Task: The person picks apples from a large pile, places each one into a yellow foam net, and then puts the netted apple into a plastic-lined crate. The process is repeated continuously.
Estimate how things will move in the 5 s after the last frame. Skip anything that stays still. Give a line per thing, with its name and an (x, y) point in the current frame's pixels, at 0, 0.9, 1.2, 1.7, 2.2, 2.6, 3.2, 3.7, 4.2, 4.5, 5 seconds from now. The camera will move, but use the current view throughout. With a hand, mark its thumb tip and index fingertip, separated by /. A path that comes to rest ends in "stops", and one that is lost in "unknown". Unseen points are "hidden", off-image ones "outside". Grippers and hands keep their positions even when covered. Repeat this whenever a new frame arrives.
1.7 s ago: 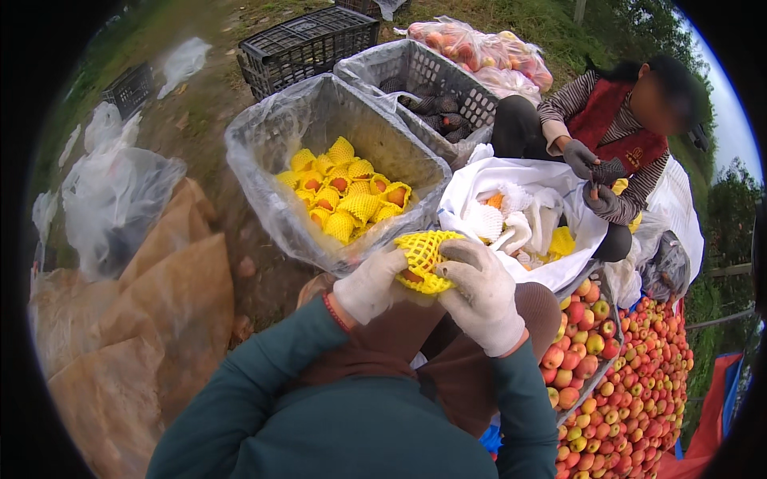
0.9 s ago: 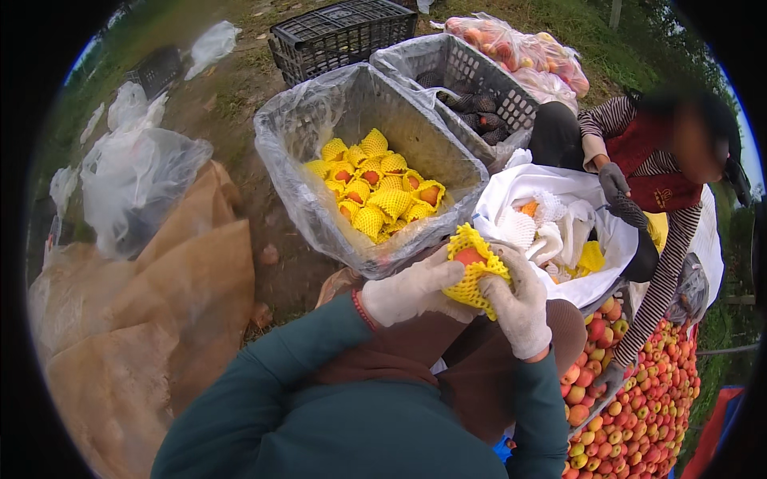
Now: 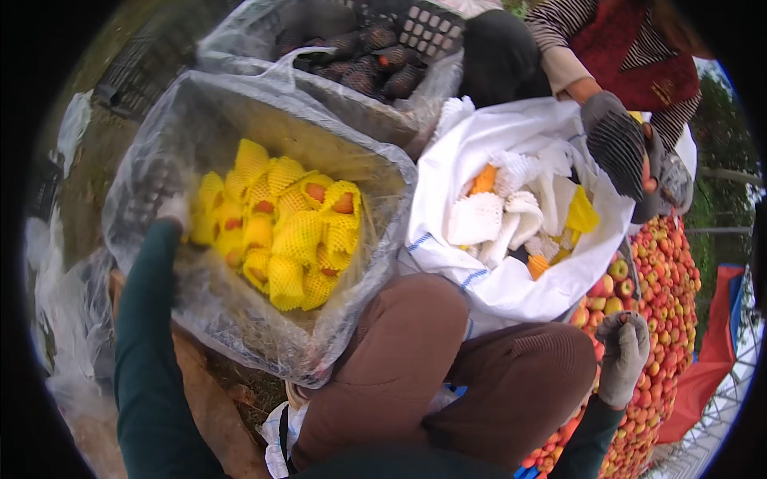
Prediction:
yellow foam net: (581, 213) (581, 213) (579, 212) (578, 205) (612, 362) (540, 426) (514, 467) outside outside outside outside
left hand: (185, 221)/(185, 194) (486, 390)/(503, 378) (476, 363)/(486, 353) (482, 359)/(488, 349) (538, 414)/(551, 371) (510, 428)/(526, 396) (521, 460)/(537, 428) (509, 476)/(530, 458) outside outside outside
right hand: (629, 323)/(622, 313) (562, 246)/(558, 235) (588, 203)/(588, 195) (587, 222)/(586, 210) (586, 377)/(589, 351) (550, 418)/(536, 404) (518, 430)/(502, 430) (539, 454)/(546, 433) (555, 458)/(552, 452) (555, 476)/(543, 467) (544, 459)/(534, 454)

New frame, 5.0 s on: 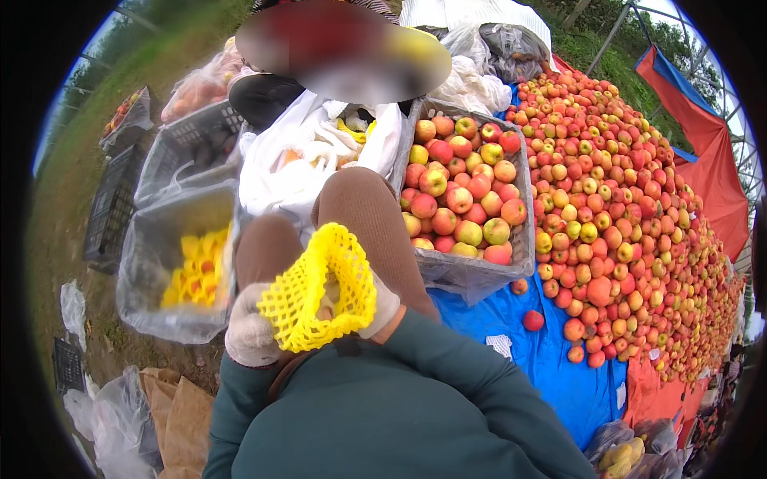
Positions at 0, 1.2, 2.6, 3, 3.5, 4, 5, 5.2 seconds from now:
yellow foam net: (318, 291) (283, 239) (253, 290) (208, 251) (205, 256) (224, 242) (217, 257) (227, 262)
orange-red apple: (514, 212) (506, 205) (216, 337) (210, 259) (213, 246) (236, 247) (230, 257) (225, 261)
left hand: (268, 320)/(305, 299) (236, 252)/(279, 226) (248, 342)/(281, 280) (254, 262)/(241, 230) (250, 250)/(229, 231) (251, 255)/(251, 236) (253, 259)/(237, 241) (248, 259)/(232, 241)
right hand: (340, 249)/(307, 243) (503, 216)/(509, 202) (319, 267)/(310, 269) (277, 245)/(275, 228) (255, 273)/(258, 265) (269, 242)/(268, 217) (264, 253)/(262, 244) (267, 305)/(265, 291)

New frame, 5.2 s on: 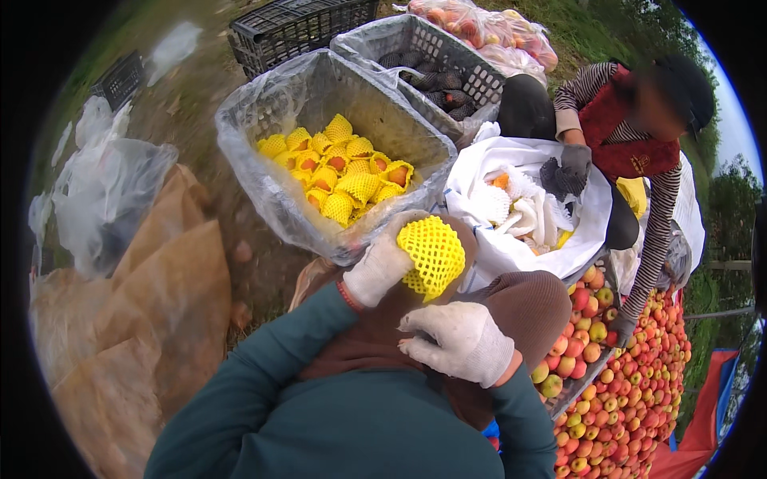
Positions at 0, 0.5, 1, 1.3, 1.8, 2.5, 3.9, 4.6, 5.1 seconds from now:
yellow foam net: (430, 254) (443, 242) (311, 200) (297, 204) (304, 187) stops
orange-red apple: (430, 250) (440, 239) (311, 199) (297, 203) (302, 187) stops
yellow foam net: hidden hidden hidden hidden hidden hidden (502, 207) (514, 309) (525, 353)
left hand: (426, 249)/(427, 214) (433, 255)/(435, 215) (314, 201)/(313, 183) (307, 218)/(314, 189) (400, 215)/(411, 211) (476, 261)/(467, 253) (493, 244)/(494, 238) (515, 272)/(525, 254) (511, 320)/(511, 306)
right hand: (425, 327)/(430, 308) (478, 261)/(483, 247) (505, 255)/(507, 244) (504, 254)/(507, 236) (617, 355)/(618, 346) (499, 246)/(496, 246) (527, 207)/(524, 201) (531, 282)/(531, 263) (563, 340)/(560, 321)

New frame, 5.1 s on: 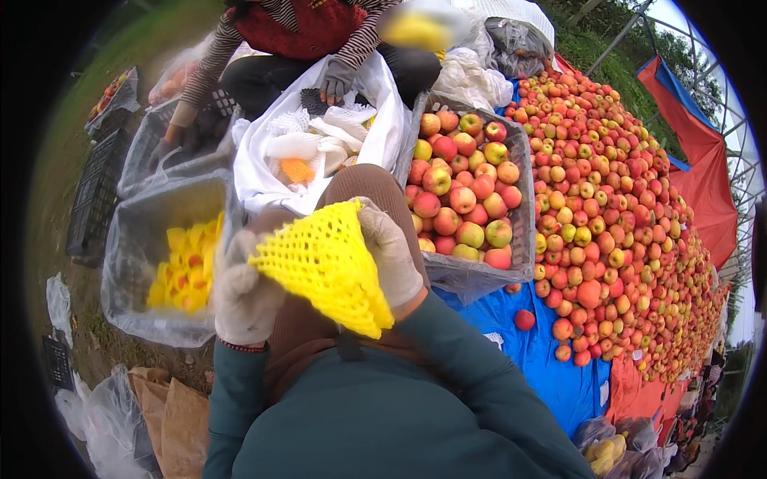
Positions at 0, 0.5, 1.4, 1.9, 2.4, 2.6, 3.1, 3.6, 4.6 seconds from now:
yellow foam net: (326, 266) (330, 300) (325, 259) (368, 233) (343, 217) (373, 218) (338, 246) (283, 219) (159, 252)
green and red apple: (499, 234) (499, 234) (501, 233) (480, 174) (280, 227) (273, 268) (266, 301) (216, 229) (159, 252)
left hand: (261, 263)/(263, 251) (276, 288)/(307, 279) (259, 233)/(311, 200) (296, 210)/(340, 192) (250, 238)/(300, 198) (246, 290)/(293, 223) (254, 325)/(276, 274) (220, 235)/(205, 210) (189, 229)/(198, 213)
right hand: (363, 215)/(339, 206) (359, 227)/(345, 226) (490, 230)/(496, 215) (505, 192)/(500, 152) (389, 189)/(379, 165) (341, 253)/(332, 225) (317, 237)/(322, 234) (248, 262)/(242, 252) (540, 159)/(533, 164)

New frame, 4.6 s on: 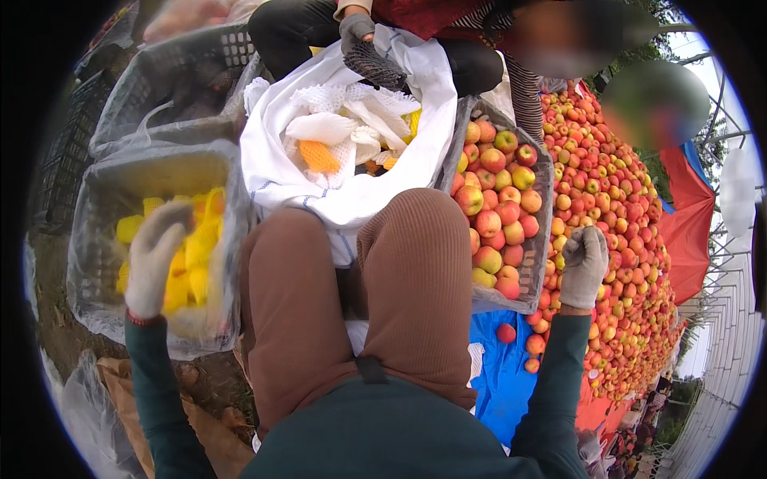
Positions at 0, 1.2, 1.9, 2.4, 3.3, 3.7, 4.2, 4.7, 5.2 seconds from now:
yellow foam net: hidden (369, 195) (390, 128) (375, 294) (423, 364) (421, 348) (409, 368) (457, 415) (481, 397)
left hand: (177, 231)/(188, 208) (367, 229)/(369, 226) (325, 159)/(322, 140) (372, 290)/(371, 248) (393, 323)/(399, 284) (373, 322)/(376, 293) (346, 314)/(353, 289) (393, 455)/(423, 368) (421, 414)/(433, 336)
right hand: (590, 230)/(582, 231) (376, 192)/(371, 188) (421, 140)/(399, 124) (402, 247)/(388, 219) (423, 272)/(398, 275) (427, 260)/(404, 256) (446, 275)/(424, 268) (416, 286)/(380, 313) (430, 316)/(413, 305)

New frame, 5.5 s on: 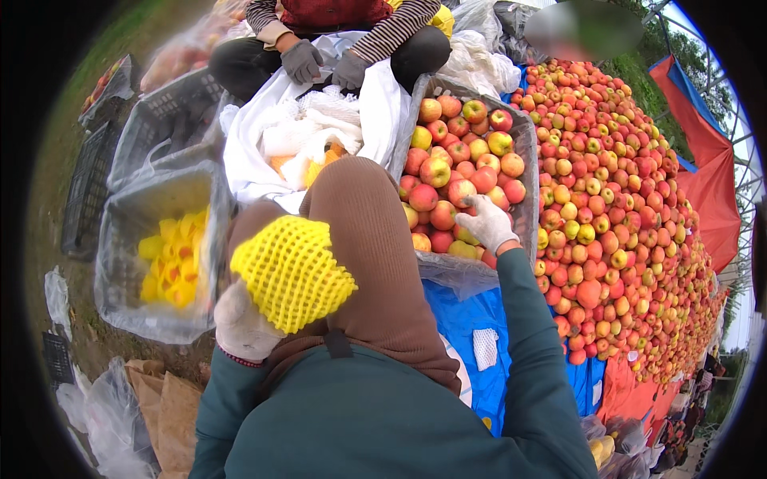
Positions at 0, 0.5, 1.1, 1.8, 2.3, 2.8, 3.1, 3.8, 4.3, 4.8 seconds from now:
yellow foam net: (291, 272) (265, 247) (233, 248) (221, 249) (188, 223) (147, 229) (149, 237) stops
green and red apple: (469, 232) (478, 205) (223, 272) (214, 261) (183, 227) (147, 229) (149, 237) stops
left hand: (244, 285)/(286, 241) (272, 269)/(279, 227) (216, 291)/(233, 235) (213, 276)/(210, 232) (184, 227)/(172, 207) (155, 225)/(138, 230) (169, 226)/(177, 213) (316, 147)/(328, 139) (338, 159)/(339, 150) (379, 121)/(374, 110)
right hand: (459, 216)/(466, 199) (503, 195)/(478, 183) (311, 213)/(288, 212) (249, 253)/(251, 238) (215, 228)/(209, 217) (424, 129)/(422, 131) (529, 144)/(523, 142) (356, 195)/(358, 195) (396, 180)/(394, 172) (395, 185)/(391, 175)

